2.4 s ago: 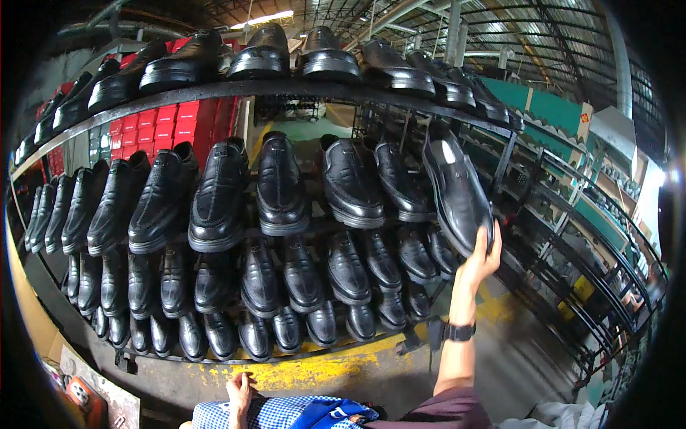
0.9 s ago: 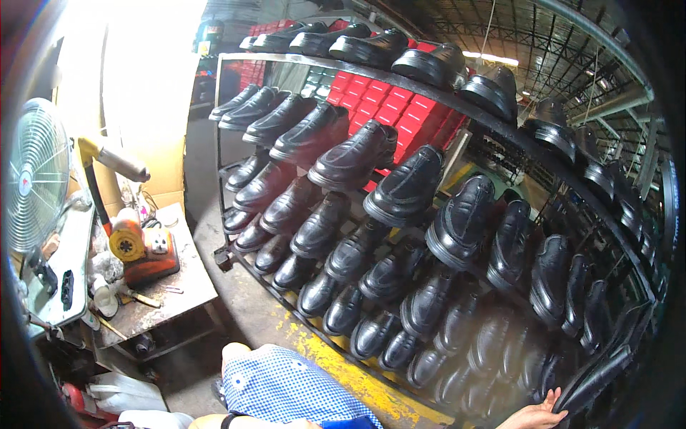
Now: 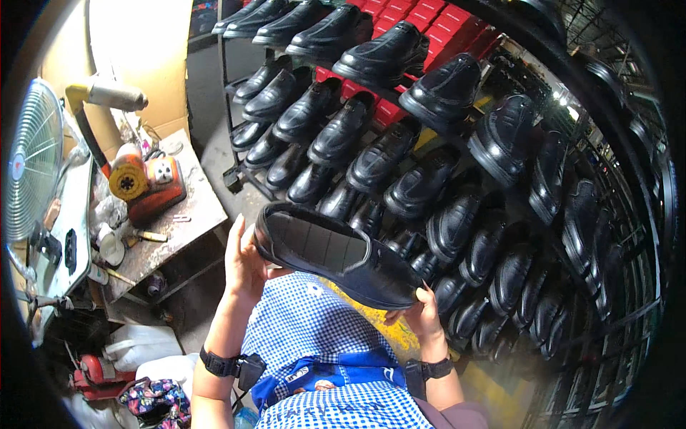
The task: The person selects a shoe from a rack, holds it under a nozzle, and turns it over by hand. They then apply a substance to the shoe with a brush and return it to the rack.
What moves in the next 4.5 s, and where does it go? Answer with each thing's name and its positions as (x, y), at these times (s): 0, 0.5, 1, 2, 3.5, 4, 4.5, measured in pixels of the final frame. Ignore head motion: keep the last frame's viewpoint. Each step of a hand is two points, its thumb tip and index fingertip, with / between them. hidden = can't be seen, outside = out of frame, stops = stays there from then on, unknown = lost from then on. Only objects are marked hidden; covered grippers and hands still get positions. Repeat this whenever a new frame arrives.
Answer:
black leather loafer: (341, 257) (345, 277) (371, 278) (206, 136) (375, 157) (612, 337) (632, 307)
left hand: (240, 219)/(281, 222) (269, 237)/(282, 234) (288, 229)/(303, 227) (264, 278)/(264, 278) (250, 277)/(253, 279) stops
right hand: (422, 289)/(398, 281) (411, 307)/(412, 273) (433, 311)/(445, 278) (229, 156)/(242, 135) (453, 242)/(457, 215) (588, 371)/(589, 382) (609, 327)/(607, 328)

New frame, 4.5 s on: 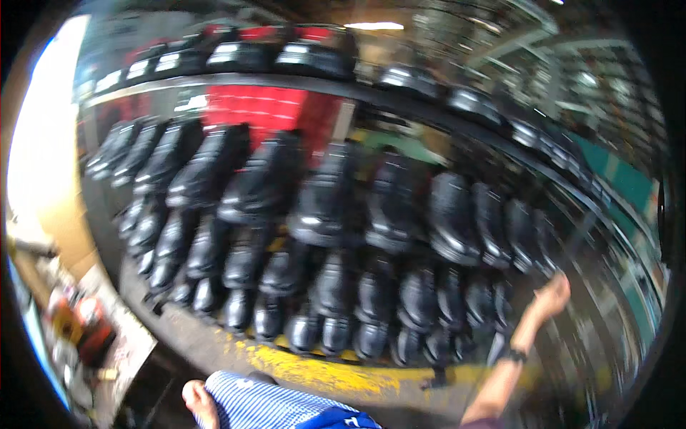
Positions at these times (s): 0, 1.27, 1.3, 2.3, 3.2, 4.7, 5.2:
black leather loafer: hidden (135, 76) (135, 76) (147, 88) (87, 160) (122, 78) (122, 78)
black leather loafer: hidden (152, 70) (152, 70) (152, 70) (152, 70) (163, 64) (88, 128)
left hand: (199, 385)/(203, 387) (202, 369)/(206, 373) (200, 369)/(206, 373) (146, 80)/(133, 73) (53, 187)/(54, 184) (163, 79)/(158, 73) (76, 155)/(74, 156)
right hand: (561, 273)/(560, 274) (225, 375)/(225, 375) (226, 375)/(226, 375) (240, 340)/(240, 342) unknown

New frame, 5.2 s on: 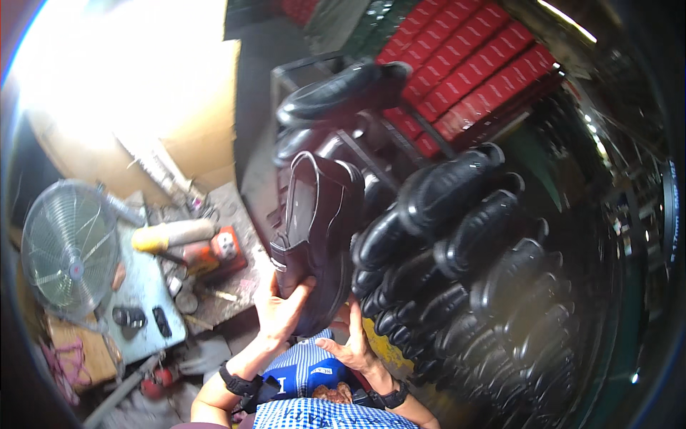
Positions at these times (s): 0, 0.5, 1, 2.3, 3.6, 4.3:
black leather loafer: (316, 236) (275, 297) (258, 267) (291, 298) (261, 252) (281, 286)
left hand: (310, 280)/(296, 259) (278, 329)/(268, 318) (264, 364)/(265, 359) (258, 344)/(260, 339) (257, 346)/(259, 340) (276, 323)/(264, 310)
right hand: (316, 339)/(347, 291) (300, 327)/(307, 298) (277, 292)/(285, 266) (329, 321)/(316, 306) (287, 267)/(282, 256) (324, 323)/(309, 311)

